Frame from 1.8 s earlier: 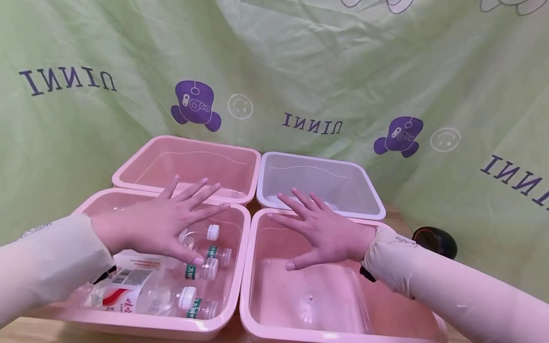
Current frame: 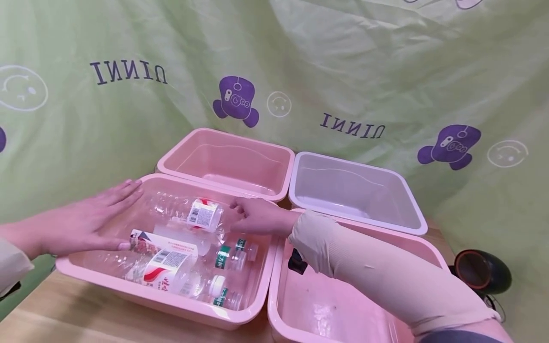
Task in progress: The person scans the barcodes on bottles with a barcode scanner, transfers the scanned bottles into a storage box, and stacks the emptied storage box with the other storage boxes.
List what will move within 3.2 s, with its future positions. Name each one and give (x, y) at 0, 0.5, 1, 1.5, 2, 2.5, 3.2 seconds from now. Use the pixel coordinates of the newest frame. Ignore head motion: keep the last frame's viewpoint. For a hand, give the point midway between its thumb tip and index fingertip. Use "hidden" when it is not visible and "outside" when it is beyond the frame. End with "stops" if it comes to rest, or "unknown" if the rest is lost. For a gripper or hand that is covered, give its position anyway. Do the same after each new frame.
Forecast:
clear water bottle with white cap and red-white label: (196, 212) (195, 209) (221, 186) (232, 188) (204, 195) (232, 206) (241, 193)
right hand: (228, 221) (227, 216) (249, 162) (252, 157) (232, 183) (239, 185) (259, 174)

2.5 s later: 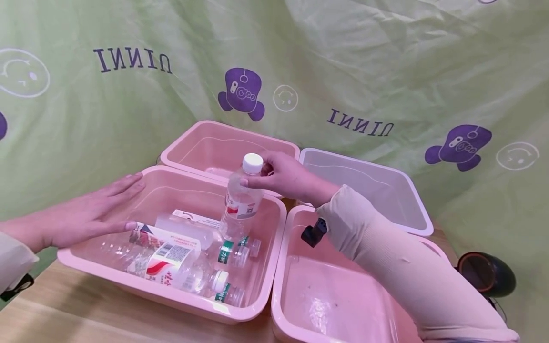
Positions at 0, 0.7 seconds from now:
clear water bottle with white cap and red-white label: (242, 203) (251, 191)
right hand: (245, 181) (265, 169)

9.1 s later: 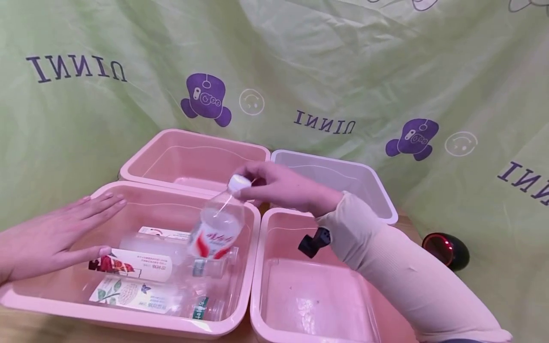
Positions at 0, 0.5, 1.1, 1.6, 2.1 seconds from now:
clear water bottle with white cap and red-white label: (211, 238) (222, 263) (209, 255) (225, 214) (216, 232)
right hand: (231, 197) (225, 215) (219, 222) (233, 185) (220, 204)

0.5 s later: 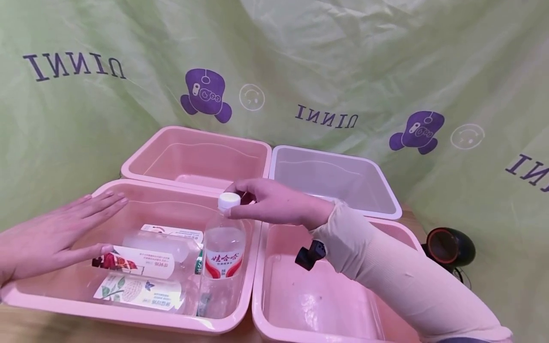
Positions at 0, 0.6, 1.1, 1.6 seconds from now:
clear water bottle with white cap and red-white label: (222, 262) (209, 254) (225, 212) (216, 230)
right hand: (224, 213) (219, 220) (233, 183) (220, 202)

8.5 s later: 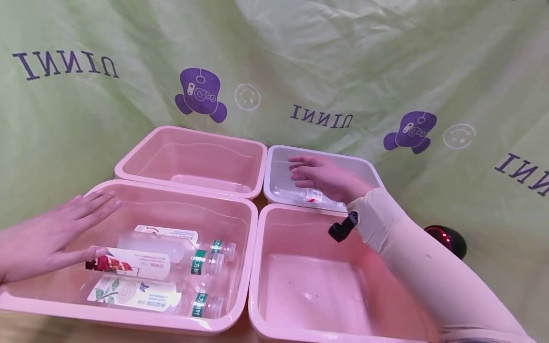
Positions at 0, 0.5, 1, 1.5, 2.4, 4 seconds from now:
clear tea bottle with red sailing ship label: (146, 264) (146, 264) (146, 264) (145, 262) (203, 245) (277, 169)
right hand: (292, 166) (219, 201) (192, 256) (201, 265) (210, 185) (310, 137)

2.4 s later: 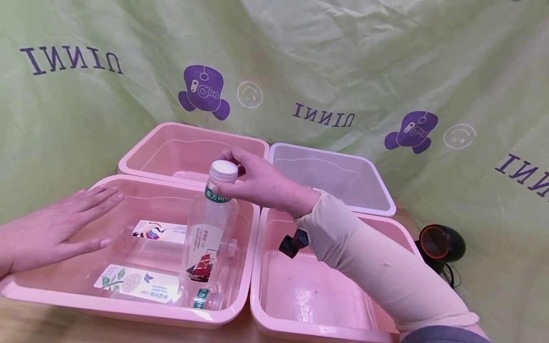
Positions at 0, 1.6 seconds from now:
clear tea bottle with red sailing ship label: (206, 240) (280, 166)
right hand: (213, 181) (312, 135)

